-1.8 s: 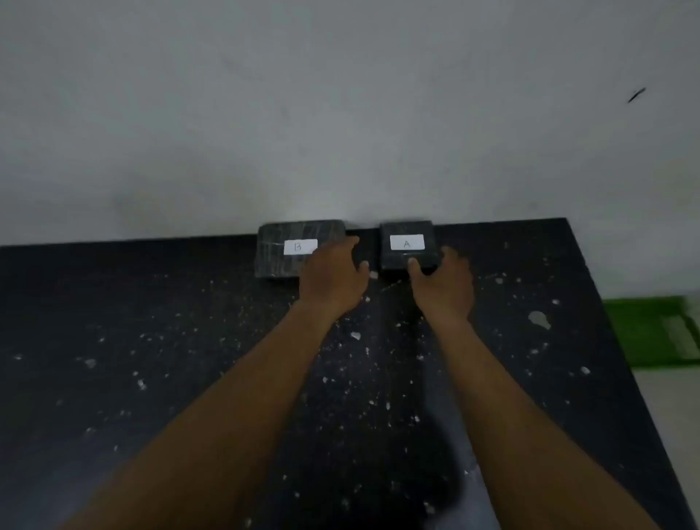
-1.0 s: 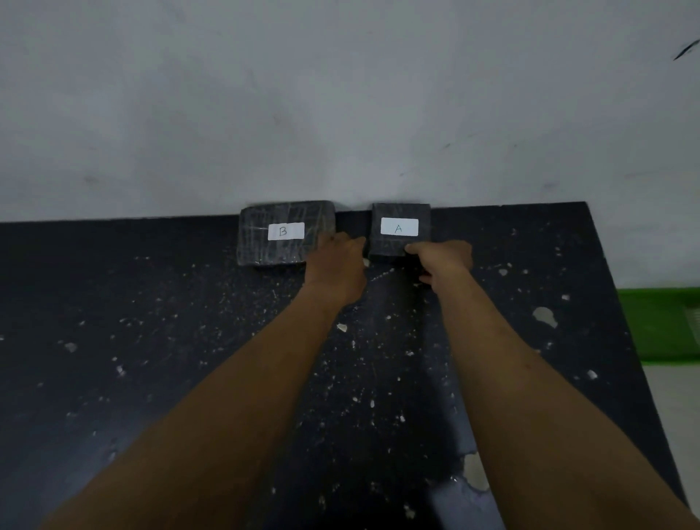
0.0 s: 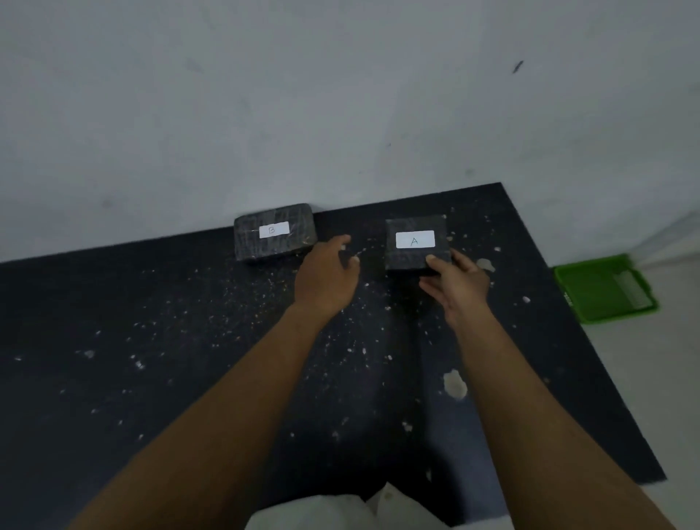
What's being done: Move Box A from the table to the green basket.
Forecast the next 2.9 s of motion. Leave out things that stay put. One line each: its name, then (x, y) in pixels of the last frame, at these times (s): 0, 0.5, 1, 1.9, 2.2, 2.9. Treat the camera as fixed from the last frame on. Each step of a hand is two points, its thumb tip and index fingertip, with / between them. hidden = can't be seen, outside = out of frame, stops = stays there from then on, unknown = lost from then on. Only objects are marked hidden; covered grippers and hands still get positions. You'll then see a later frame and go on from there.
small black box labeled A: (417, 243) (557, 371) outside outside outside outside
left hand: (355, 257)/(349, 235) (495, 363)/(487, 314) outside outside outside outside
right hand: (427, 258)/(444, 249) (572, 396)/(593, 377) outside outside outside outside

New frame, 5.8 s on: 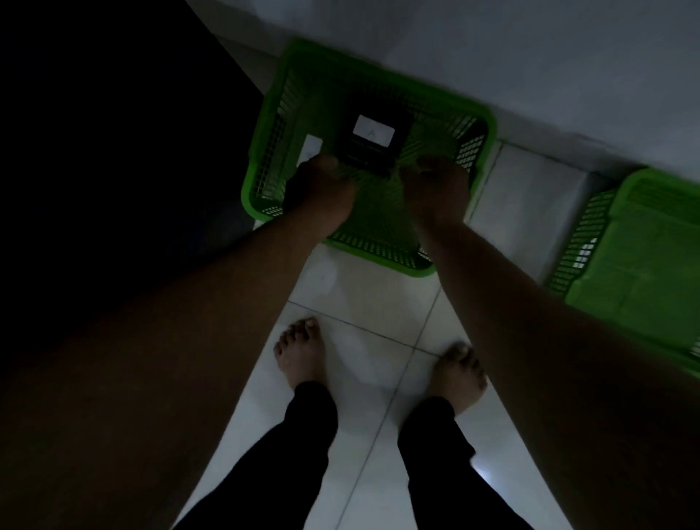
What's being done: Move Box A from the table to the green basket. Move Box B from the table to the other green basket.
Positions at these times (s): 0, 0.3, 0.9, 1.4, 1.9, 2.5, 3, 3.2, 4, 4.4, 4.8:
left hand: (305, 324)/(313, 330) (405, 183)/(383, 150) unknown
right hand: (401, 165)/(413, 162) (546, 132)/(532, 114) unknown

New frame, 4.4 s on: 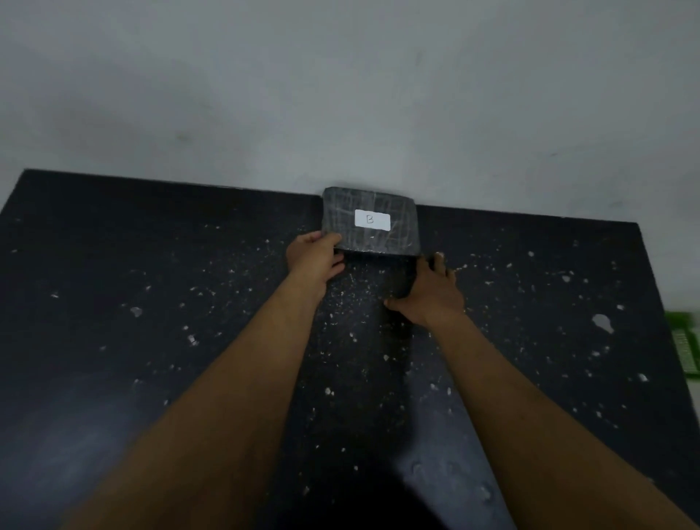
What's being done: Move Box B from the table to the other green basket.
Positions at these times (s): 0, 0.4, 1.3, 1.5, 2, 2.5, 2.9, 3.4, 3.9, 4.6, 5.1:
larger dark wrapped box labeled B: (371, 222) (383, 247) outside outside outside outside outside outside outside outside (673, 350)
left hand: (343, 237)/(329, 236) (349, 268)/(339, 263) outside outside outside outside outside outside outside outside (668, 355)/(662, 355)
right hand: (384, 303)/(422, 252) (442, 307)/(467, 268) outside outside outside outside outside outside outside outside outside

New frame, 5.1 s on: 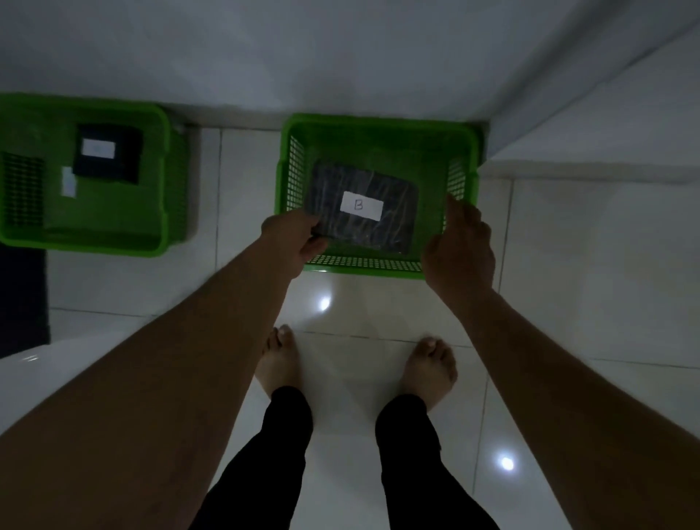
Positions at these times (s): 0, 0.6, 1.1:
larger dark wrapped box labeled B: (361, 208) (375, 171) (377, 172)
left hand: (325, 219)/(324, 221) (340, 191)/(339, 192) (343, 191)/(337, 189)
right hand: (439, 240)/(450, 192) (428, 221)/(449, 184) (421, 227)/(442, 189)

